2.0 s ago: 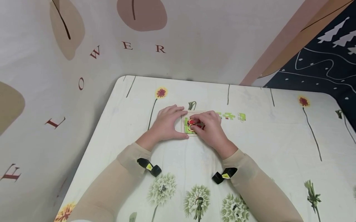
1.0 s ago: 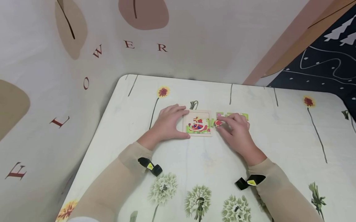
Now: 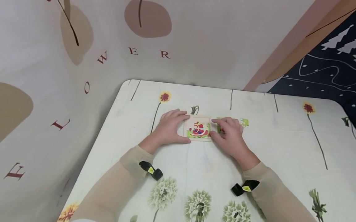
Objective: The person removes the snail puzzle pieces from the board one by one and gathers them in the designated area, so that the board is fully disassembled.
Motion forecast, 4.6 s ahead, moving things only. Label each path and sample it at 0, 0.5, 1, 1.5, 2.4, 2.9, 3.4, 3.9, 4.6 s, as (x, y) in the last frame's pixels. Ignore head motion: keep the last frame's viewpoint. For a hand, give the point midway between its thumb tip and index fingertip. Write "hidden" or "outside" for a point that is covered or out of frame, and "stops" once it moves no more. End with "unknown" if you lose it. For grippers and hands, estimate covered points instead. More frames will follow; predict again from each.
red and yellow snail shell puzzle piece: (198, 126) (198, 126) (198, 127) (198, 127) (198, 126) (204, 123) (223, 125) (233, 127) (233, 128)
right hand: (207, 127) (194, 127) (193, 127) (193, 127) (193, 127) (199, 123) (218, 125) (229, 127) (233, 126)

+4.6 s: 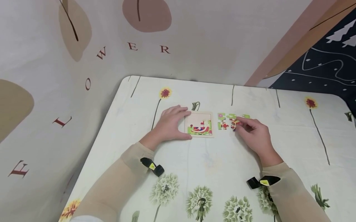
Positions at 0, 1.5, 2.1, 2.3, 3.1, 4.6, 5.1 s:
right hand: (234, 122) (229, 126) (227, 127) (223, 127) (191, 132) (194, 125) (196, 123)

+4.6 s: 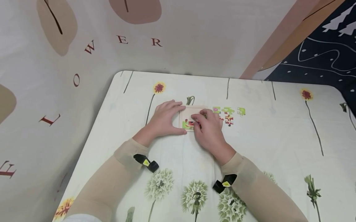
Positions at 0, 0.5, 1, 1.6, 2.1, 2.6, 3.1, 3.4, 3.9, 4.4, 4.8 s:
green puzzle edge piece with red patch: hidden hidden (198, 118) (199, 119) (200, 118) (200, 118) (203, 119) (204, 119) (232, 115) (243, 119) (242, 120)
right hand: (189, 120) (191, 118) (190, 116) (192, 118) (193, 119) (195, 118) (196, 120) (199, 118) (226, 113) (242, 117) (243, 118)

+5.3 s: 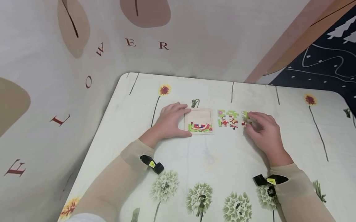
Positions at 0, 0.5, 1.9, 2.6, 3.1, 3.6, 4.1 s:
right hand: (243, 120) (215, 122) (189, 125) (190, 125) (191, 125) (188, 129) (188, 128)

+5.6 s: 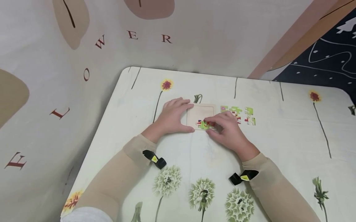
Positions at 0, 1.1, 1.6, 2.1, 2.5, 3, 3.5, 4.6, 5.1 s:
green puzzle corner piece: (205, 125) (214, 125) (226, 129) (226, 131) stops
right hand: (202, 125) (211, 125) (223, 129) (223, 131) (215, 128) (200, 126) stops

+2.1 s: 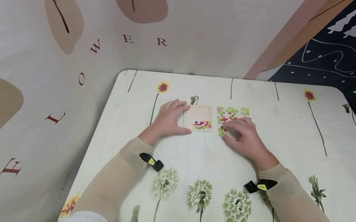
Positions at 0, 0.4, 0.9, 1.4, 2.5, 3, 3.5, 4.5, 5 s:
puzzle piece with purple and red stripes: (199, 125) (199, 125) (199, 125) (199, 125) (202, 125) (201, 127) (200, 129) (221, 124) (238, 134)
right hand: (219, 131) (211, 129) (196, 127) (195, 127) (197, 127) (196, 128) (196, 130) (216, 126) (234, 136)

